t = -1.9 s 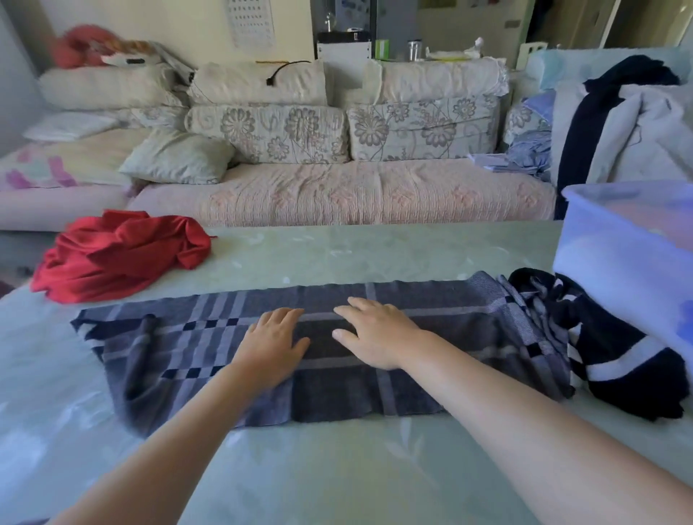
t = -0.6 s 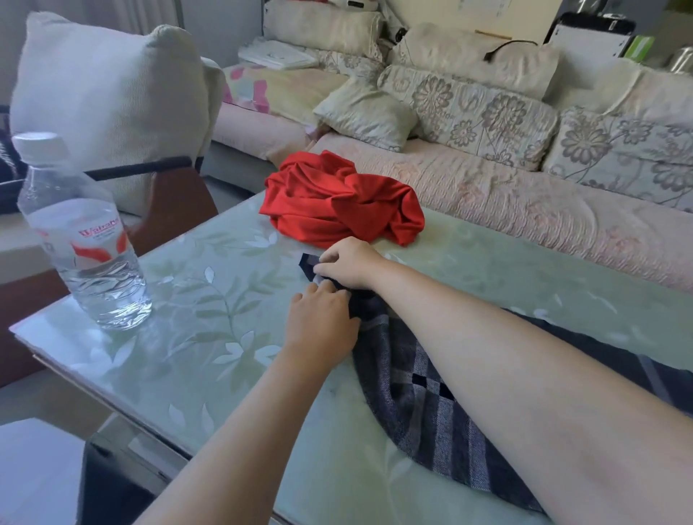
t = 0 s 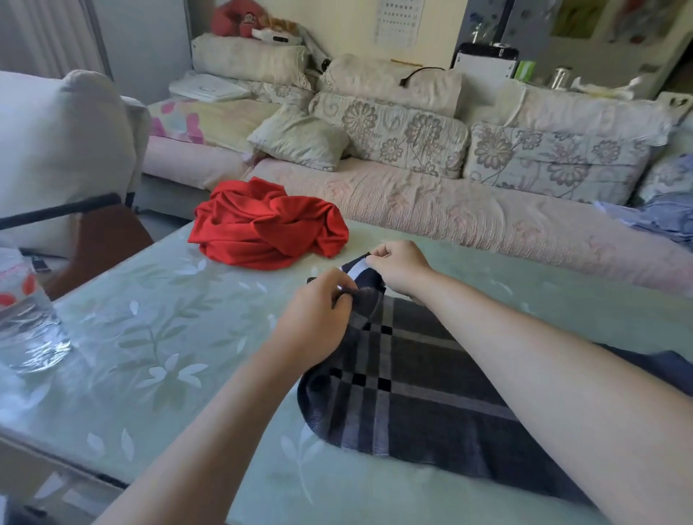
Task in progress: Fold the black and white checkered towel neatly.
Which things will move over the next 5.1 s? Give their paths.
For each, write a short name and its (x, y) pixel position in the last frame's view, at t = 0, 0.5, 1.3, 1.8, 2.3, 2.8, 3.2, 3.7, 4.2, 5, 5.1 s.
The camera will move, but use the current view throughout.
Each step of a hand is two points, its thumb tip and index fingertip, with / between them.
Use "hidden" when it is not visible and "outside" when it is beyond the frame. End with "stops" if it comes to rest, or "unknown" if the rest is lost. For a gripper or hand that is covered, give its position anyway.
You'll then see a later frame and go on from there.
black and white checkered towel: (455, 395) (615, 433) (648, 424) (638, 445) (597, 421) (600, 427) (624, 440) (640, 432) (646, 415) (576, 383) (575, 375)
left hand: (345, 295)/(356, 293) (605, 405)/(618, 379) (531, 459)/(521, 393) (475, 364)/(477, 347) (452, 321)/(448, 307) (461, 342)/(439, 304) (524, 397)/(507, 358) (552, 455)/(517, 382) (488, 417)/(453, 357) (416, 384)/(392, 353) (416, 383)/(392, 353)
right hand: (370, 259)/(372, 268) (591, 321)/(583, 322) (622, 439)/(659, 457) (618, 393)/(641, 398) (566, 326)/(571, 335) (588, 351)/(597, 333) (618, 411)/(630, 377) (657, 467)/(643, 407) (563, 448)/(558, 392) (414, 306)/(385, 305) (413, 300)/(397, 308)

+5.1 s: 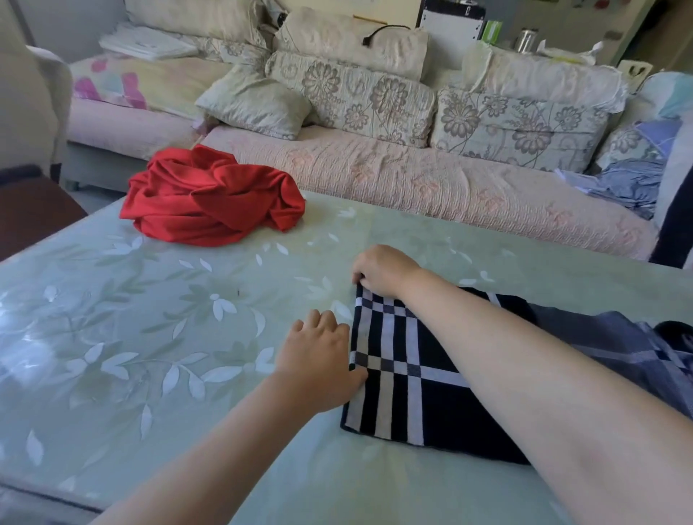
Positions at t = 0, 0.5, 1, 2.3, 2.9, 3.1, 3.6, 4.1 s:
black and white checkered towel: (525, 341) (537, 331) (424, 295) (461, 317) (489, 340) (498, 343) (479, 348) (492, 350)
left hand: (368, 358)/(345, 329) (347, 343)/(377, 318) (215, 313)/(234, 311) (483, 379)/(469, 359) (492, 411)/(539, 414) (536, 425)/(553, 432) (650, 447)/(636, 407) (688, 413)/(666, 420)
right hand: (370, 273)/(354, 282) (383, 255)/(375, 262) (287, 240)/(278, 241) (549, 366)/(512, 337) (621, 416)/(606, 419) (629, 443)/(605, 435) (650, 386)/(637, 389) outside/(674, 356)

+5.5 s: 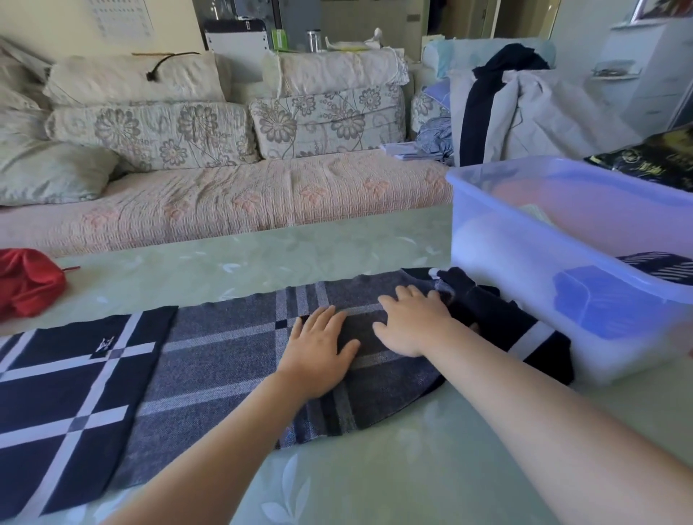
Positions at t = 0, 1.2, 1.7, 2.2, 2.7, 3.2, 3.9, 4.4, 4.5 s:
black and white checkered towel: (265, 357) (171, 337) (94, 442) (229, 374) (321, 361) (350, 365) (342, 352) (332, 369) (332, 369)
left hand: (356, 336)/(347, 305) outside outside (13, 359)/(20, 376) (249, 330)/(243, 349) (210, 374)/(220, 341) (192, 405)/(190, 376) (190, 351)/(181, 318) (190, 348)/(181, 315)
right hand: (375, 319)/(382, 293) outside outside (150, 279)/(138, 291) (299, 267)/(282, 270) (304, 316)/(289, 301) (311, 376)/(304, 350) (263, 331)/(272, 292) (268, 325)/(279, 291)

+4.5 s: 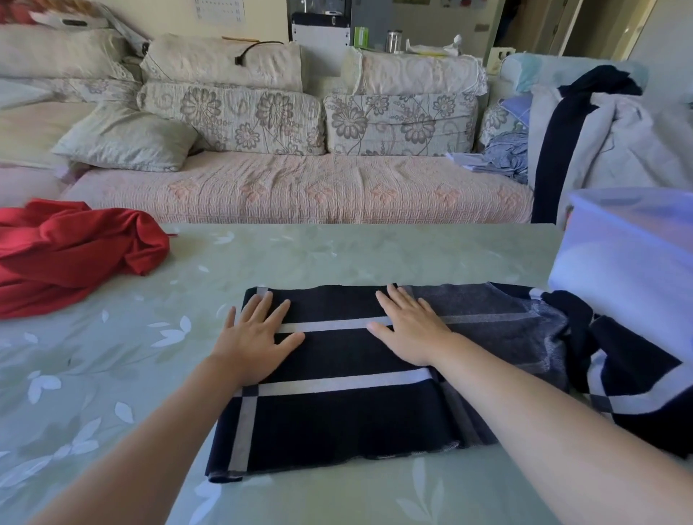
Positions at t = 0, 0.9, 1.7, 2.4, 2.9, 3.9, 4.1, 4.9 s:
black and white checkered towel: (433, 373) (412, 337) (303, 327) (255, 354) (271, 381) (313, 346) (346, 347) (342, 353)
left hand: (301, 330)/(287, 296) (224, 399)/(256, 384) (71, 394)/(108, 394) (83, 385)/(77, 349) (219, 334)/(217, 313) (432, 300)/(435, 302) (415, 261)/(417, 250) (458, 335)/(466, 328)
right hand: (372, 319)/(379, 287) (262, 312)/(224, 306) (166, 301)/(164, 296) (130, 327)/(150, 305) (259, 332)/(258, 308) (537, 313)/(513, 309) (523, 276)/(516, 265) (594, 330)/(573, 333)

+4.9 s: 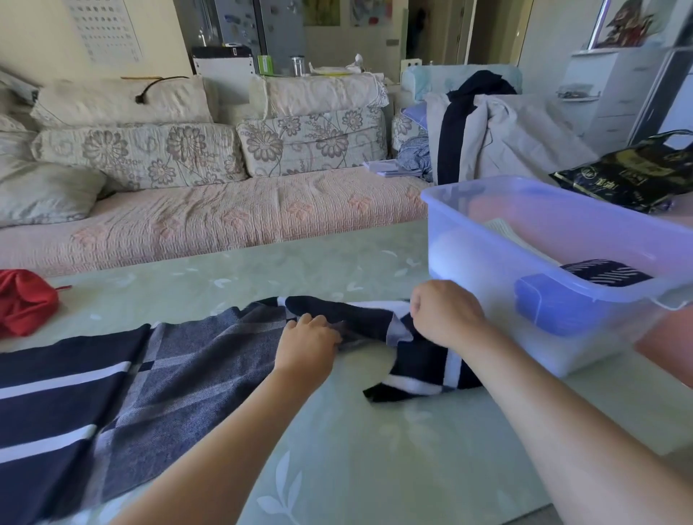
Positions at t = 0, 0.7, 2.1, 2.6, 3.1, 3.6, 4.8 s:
black and white checkered towel: (222, 373) (225, 363) (206, 380) (239, 374) (244, 374) (236, 384) (196, 407)
left hand: (333, 335)/(344, 327) (331, 345)/(329, 334) (298, 333)/(312, 338) (326, 312)/(320, 292) (361, 335)/(347, 304) (380, 370)/(368, 334) (122, 396)/(127, 366)
right hand: (432, 309)/(420, 314) (418, 325)/(411, 322) (379, 312)/(381, 327) (354, 301)/(363, 256) (391, 318)/(380, 289) (395, 365)/(393, 327) (171, 381)/(183, 356)

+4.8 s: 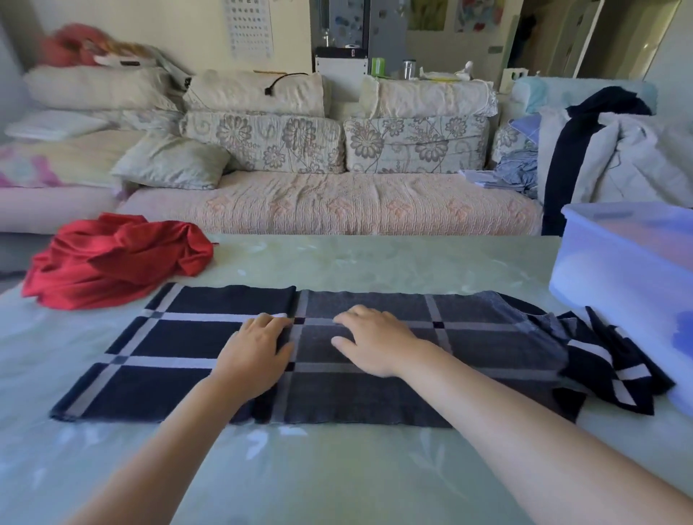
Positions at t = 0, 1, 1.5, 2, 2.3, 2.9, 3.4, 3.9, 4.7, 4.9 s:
black and white checkered towel: (346, 363) (249, 375) (338, 354) (441, 349) (469, 359) (469, 354) (440, 374) (414, 374) (404, 367) (405, 371)
left hand: (292, 338)/(291, 316) (100, 363)/(87, 367) (235, 308)/(234, 315) (421, 312)/(407, 322) (443, 345)/(441, 357) (308, 408)/(335, 370) (245, 383)/(274, 391) (266, 330)/(286, 322) (247, 304)/(255, 272) (308, 318)/(313, 294)
right hand: (334, 335)/(335, 317) (166, 300)/(155, 307) (298, 262)/(292, 271) (444, 271)/(423, 273) (470, 318)/(441, 312) (422, 372)/(408, 356) (407, 371)/(399, 348) (384, 336)/(383, 317) (373, 310)/(380, 290) (354, 320)/(355, 295)

